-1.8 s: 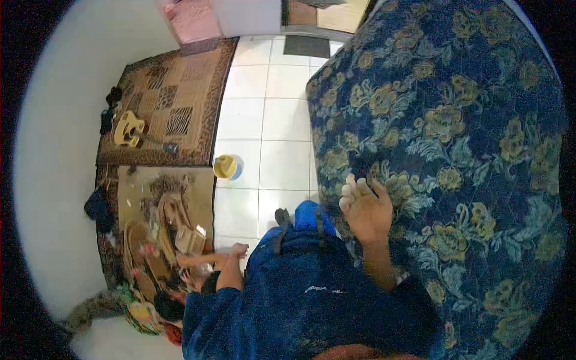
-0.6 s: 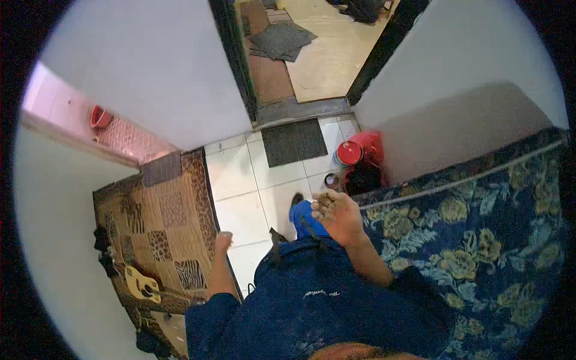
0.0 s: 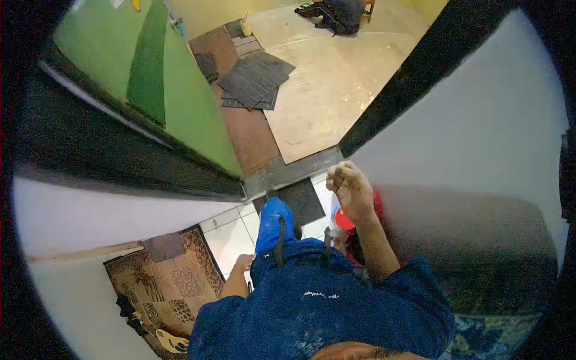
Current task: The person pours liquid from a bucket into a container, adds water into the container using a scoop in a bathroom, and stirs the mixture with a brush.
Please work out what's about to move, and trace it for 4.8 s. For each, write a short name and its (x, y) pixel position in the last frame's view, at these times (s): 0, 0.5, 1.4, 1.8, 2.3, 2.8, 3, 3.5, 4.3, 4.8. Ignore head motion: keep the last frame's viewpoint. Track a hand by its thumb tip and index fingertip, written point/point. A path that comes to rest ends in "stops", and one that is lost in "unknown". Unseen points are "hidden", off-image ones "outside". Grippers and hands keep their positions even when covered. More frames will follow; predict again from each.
left hand: (255, 254)/(255, 257) (248, 141)/(248, 143) (280, 59)/(279, 66) (272, 24)/(271, 29) (267, 16)/(267, 18) (258, 10)/(255, 13) (251, 13)/(246, 15) (248, 22)/(239, 22) (248, 23)/(242, 21) (248, 19)/(242, 17)
right hand: (344, 163)/(339, 165) (309, 49)/(307, 53) outside outside outside outside outside/(262, 1) (256, 7)/(257, 8) (245, 16)/(243, 17) (248, 9)/(249, 11)

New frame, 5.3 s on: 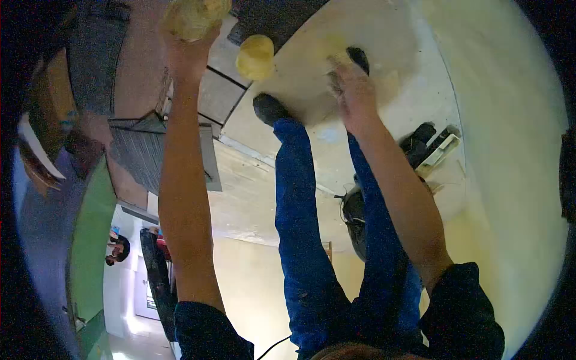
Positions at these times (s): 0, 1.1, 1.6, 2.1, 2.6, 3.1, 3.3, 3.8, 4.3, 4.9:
cut plastic bottle container coated in yellow paint: (196, 16) (223, 129) (215, 113) (221, 132) (224, 246) (236, 320) (235, 323) (218, 324) (201, 317) (183, 310)
thin wooden-handled paintbrush: hidden (277, 61) (265, 58) (239, 146) (222, 248) (247, 346) (243, 345) (220, 340) (208, 330) (188, 323)
left hand: (227, 27)/(191, 6) (241, 130)/(212, 129) (232, 115)/(206, 112) (239, 133)/(209, 132) (239, 247)/(209, 246) (243, 316)/(231, 324) (241, 321)/(233, 327) (217, 322)/(215, 326) (201, 316)/(199, 318) (183, 309)/(181, 312)
right hand: (338, 63)/(335, 58) (271, 67)/(281, 58) (253, 65)/(270, 56) (291, 85)/(301, 78) (255, 266)/(243, 249) (247, 339)/(244, 338) (244, 340)/(241, 339) (220, 336)/(218, 335) (208, 327)/(207, 326) (188, 319)/(187, 319)

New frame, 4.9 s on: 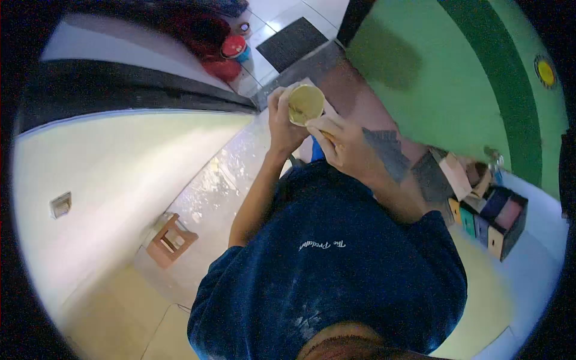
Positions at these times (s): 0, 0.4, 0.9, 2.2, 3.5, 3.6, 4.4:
cut plastic bottle container coated in yellow paint: (305, 104) (317, 43) (324, 14) outside outside outside outside
thin wooden-handled paintbrush: (324, 134) (348, 27) outside outside outside outside outside
left hand: (324, 119)/(300, 85) (331, 55)/(313, 21) (336, 23)/outside outside outside outside outside
right hand: (318, 133)/(313, 122) (345, 37)/(341, 30) outside outside outside outside outside

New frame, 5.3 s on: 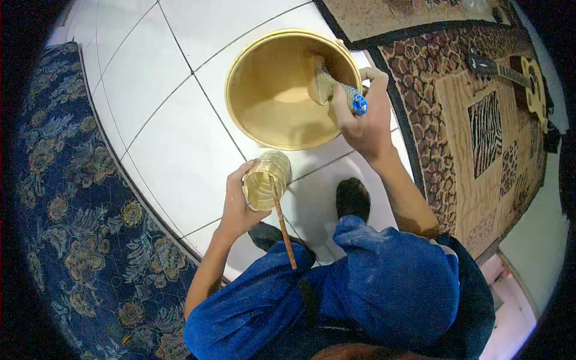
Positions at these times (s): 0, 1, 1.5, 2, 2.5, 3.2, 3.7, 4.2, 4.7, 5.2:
cut plastic bottle container coated in yellow paint: (266, 181) (266, 179) (266, 179) (266, 179) (266, 179) (266, 179) (266, 179) (265, 180) (275, 174) (277, 173)
thin wooden-handled paintbrush: (283, 226) (281, 220) (281, 220) (281, 220) (281, 220) (281, 220) (281, 220) (281, 221) (285, 215) (283, 200)
plastic bucket of yellow paint: (293, 90) (298, 50) stops
wide paintbrush with blue handle: (337, 89) (333, 54) (303, 30) (286, 62) (284, 40) (304, 55) (294, 52) (297, 76) stops
left hand: (275, 203)/(253, 163) (268, 217)/(242, 171) (265, 211)/(244, 173) (265, 210)/(244, 175) (263, 210)/(245, 175) (264, 211)/(245, 176) (264, 211)/(245, 176) (275, 204)/(245, 164) (287, 187)/(266, 151) (287, 185)/(266, 149)
right hand: (334, 87)/(359, 75) (342, 45)/(372, 43) (328, 32)/(336, 19) (305, 70)/(309, 53) (296, 36)/(300, 24) (314, 50)/(317, 36) (309, 54)/(308, 36) (321, 109)/(304, 85) (297, 200)/(276, 187) (299, 193)/(288, 183)

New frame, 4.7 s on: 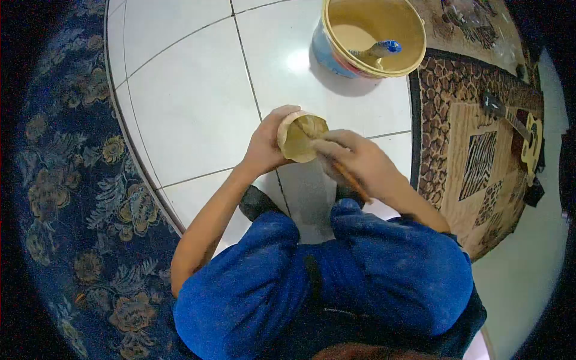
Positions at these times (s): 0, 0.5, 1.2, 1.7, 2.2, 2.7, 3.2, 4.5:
cut plastic bottle container coated in yellow paint: (301, 137) (302, 137) (307, 137) (283, 126) (86, 288) hidden hidden hidden
thin wooden-handled paintbrush: (341, 169) (339, 154) (349, 143) (323, 113) hidden hidden hidden hidden
left hand: (307, 154)/(298, 111) (306, 152)/(298, 109) (308, 151)/(301, 111) (288, 140)/(273, 102) (172, 325)/(58, 190) unknown
right hand: (329, 165)/(312, 146) (334, 158)/(325, 145) (330, 146)/(331, 141) (306, 125)/(311, 121) unknown

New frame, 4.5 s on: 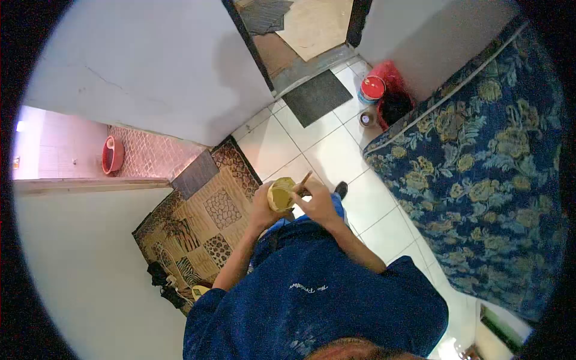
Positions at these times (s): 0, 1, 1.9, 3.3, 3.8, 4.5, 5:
cut plastic bottle container coated in yellow paint: (283, 194) (295, 174) (214, 221) (285, 103) (317, 42) (332, 27) (337, 27)
thin wooden-handled paintbrush: (301, 184) (311, 149) (209, 206) (294, 95) (319, 53) (343, 17) (348, 18)
left hand: (295, 204)/(286, 182) (313, 190)/(282, 167) (226, 227)/(207, 216) (296, 113)/(284, 94) (324, 51)/(318, 36) (340, 32)/(329, 23) (343, 33)/(334, 24)
right hand: (297, 192)/(301, 188) (303, 168)/(302, 161) (209, 221)/(208, 214) (292, 99)/(296, 97) (324, 36)/(328, 37) (345, 19)/(347, 17) (349, 20)/(350, 18)

